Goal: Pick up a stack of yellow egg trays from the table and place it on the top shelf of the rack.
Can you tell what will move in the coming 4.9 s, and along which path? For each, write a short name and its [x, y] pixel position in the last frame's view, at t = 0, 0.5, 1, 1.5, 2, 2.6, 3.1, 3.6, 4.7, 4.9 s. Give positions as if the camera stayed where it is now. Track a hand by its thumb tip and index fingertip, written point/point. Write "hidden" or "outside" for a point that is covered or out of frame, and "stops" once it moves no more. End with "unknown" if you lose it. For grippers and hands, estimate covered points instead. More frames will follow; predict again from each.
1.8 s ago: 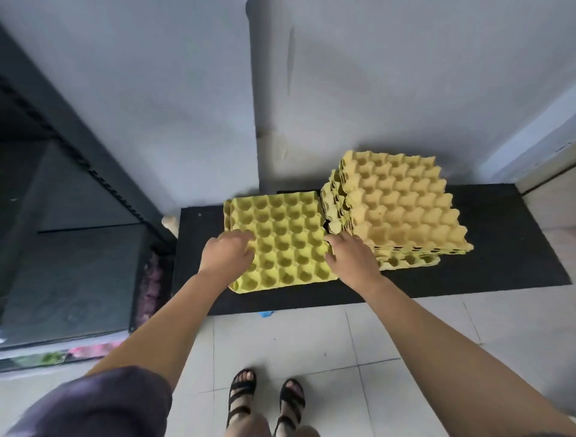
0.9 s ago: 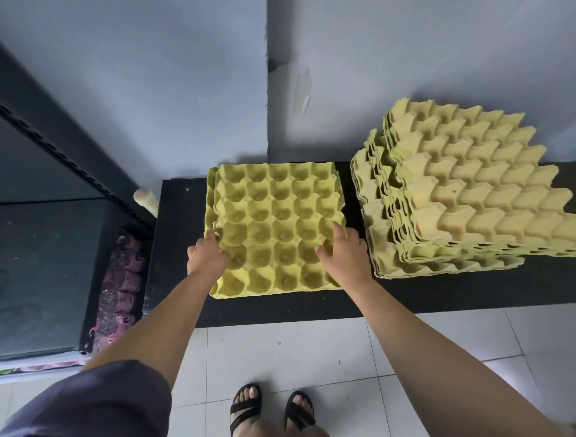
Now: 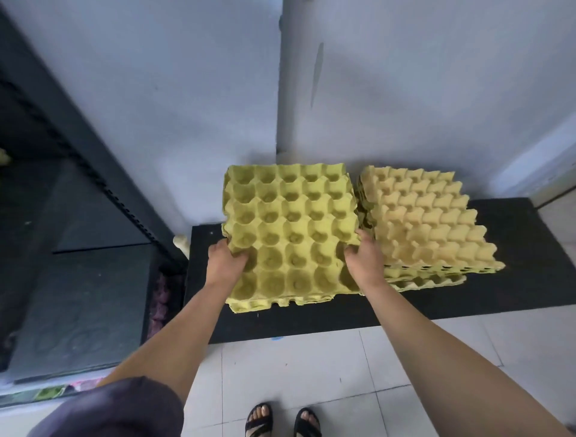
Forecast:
stack of yellow egg trays: [291, 228] [304, 176] hidden hidden hidden hidden hidden hidden hidden hidden
left hand: [248, 253]/[235, 246] [219, 231]/[183, 180] unknown
right hand: [347, 247]/[356, 229] [401, 210]/[417, 186] unknown

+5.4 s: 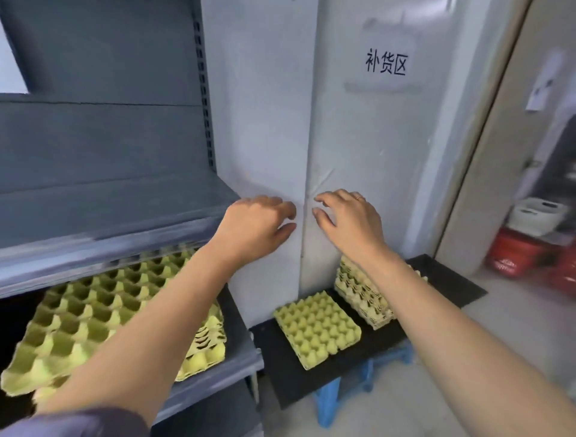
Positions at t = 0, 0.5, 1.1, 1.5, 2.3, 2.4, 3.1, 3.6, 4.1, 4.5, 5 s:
stack of yellow egg trays: [317, 328] [317, 328] [317, 328] [314, 331] [310, 331] [311, 330] [315, 317] [333, 278] [372, 240] [367, 199] [223, 157]
left hand: [293, 219]/[288, 211] [352, 225]/[350, 220] [337, 279]/[333, 276] [314, 328]/[306, 318] [304, 338]/[293, 342] [304, 335]/[292, 339] [305, 322]/[293, 326] [322, 284]/[305, 288] [361, 253]/[338, 245] [349, 218]/[318, 204] [148, 160]/[128, 163]
right hand: [316, 207]/[317, 196] [374, 219]/[372, 213] [365, 274]/[363, 270] [348, 316]/[349, 312] [343, 321]/[348, 322] [342, 319]/[346, 320] [347, 309]/[350, 302] [368, 273]/[374, 265] [416, 245]/[419, 238] [407, 211]/[407, 208] [271, 158]/[271, 159]

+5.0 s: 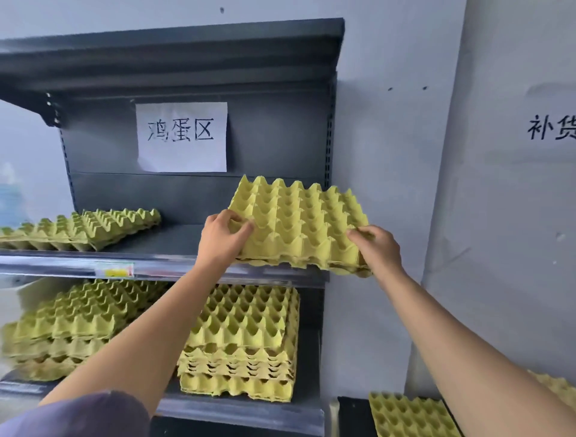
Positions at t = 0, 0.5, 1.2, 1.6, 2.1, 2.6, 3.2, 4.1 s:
stack of yellow egg trays: [299, 223] [236, 225] [236, 239] stops
stack of yellow egg trays: [412, 417] [412, 417] [412, 417] [412, 417] [412, 417] [412, 417] outside [438, 381]
left hand: [253, 220]/[244, 220] [209, 219]/[203, 225] [230, 212]/[232, 211] [337, 226]/[336, 225] [451, 319]/[444, 314] [425, 353]/[425, 348] outside/[388, 419] [413, 386]/[398, 366]
right hand: [347, 228]/[354, 228] [284, 219]/[293, 227] [290, 220]/[295, 214] [382, 234]/[382, 228] [499, 321]/[489, 310] [478, 374]/[472, 365] outside [481, 405]/[484, 389]

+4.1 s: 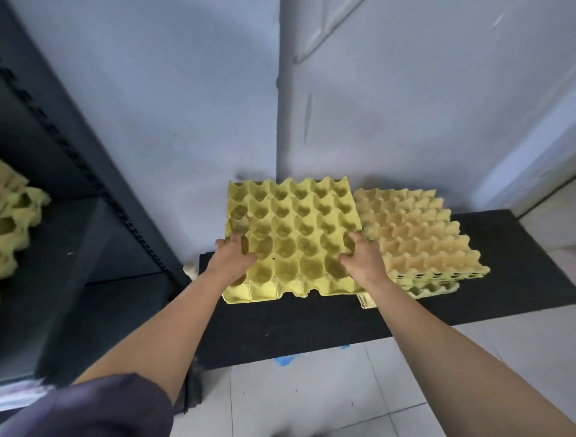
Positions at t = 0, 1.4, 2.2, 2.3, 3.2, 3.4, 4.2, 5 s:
stack of yellow egg trays: [291, 237] outside outside outside outside outside outside hidden

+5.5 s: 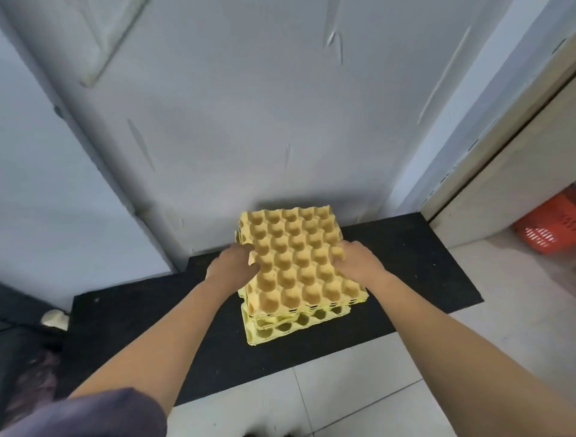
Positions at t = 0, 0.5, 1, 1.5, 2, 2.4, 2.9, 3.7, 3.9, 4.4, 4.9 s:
stack of orange-yellow egg trays: [297, 256] [296, 257] [297, 251] [289, 242] [291, 253] [286, 248] [284, 255] [283, 249] [282, 235] [262, 195] hidden
left hand: [258, 262]/[255, 247] [269, 276]/[252, 272] [267, 277]/[248, 264] [249, 267]/[239, 258] [251, 277]/[246, 271] [250, 270]/[240, 265] [244, 277]/[238, 277] [246, 273]/[233, 268] [242, 254]/[225, 249] [193, 220]/[147, 184] unknown
right hand: [327, 259]/[331, 258] [325, 262]/[355, 251] [329, 269]/[350, 257] [319, 261]/[346, 248] [321, 267]/[344, 255] [317, 263]/[340, 250] [312, 266]/[336, 251] [310, 264]/[334, 255] [311, 249]/[331, 246] [329, 216]/[338, 205] unknown

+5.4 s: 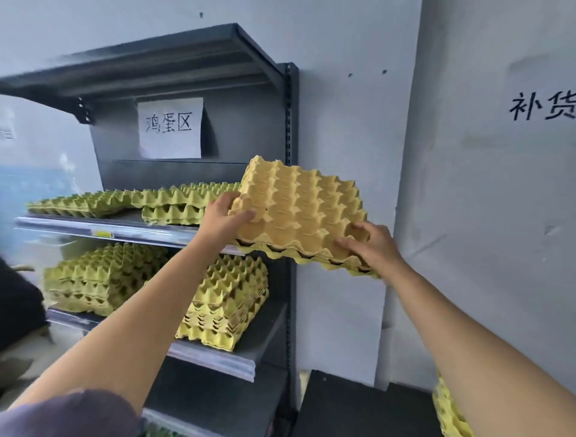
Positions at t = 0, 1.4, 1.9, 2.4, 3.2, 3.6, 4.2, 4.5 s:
stack of orange-yellow egg trays: [302, 214] [77, 159] [48, 169] [53, 182] [20, 180] [20, 180] hidden hidden
left hand: [260, 211]/[244, 196] [54, 170]/[49, 168] [35, 173]/[35, 174] [44, 180]/[48, 181] [81, 166]/[88, 163] [190, 212]/[204, 208] [380, 305]/[393, 299] [447, 335]/[458, 330]
right hand: [334, 238]/[351, 225] [102, 162]/[129, 157] [79, 176]/[96, 180] [82, 182]/[99, 187] [117, 164]/[128, 158] [230, 212]/[241, 202] [420, 330]/[432, 324] [509, 371]/[515, 364]

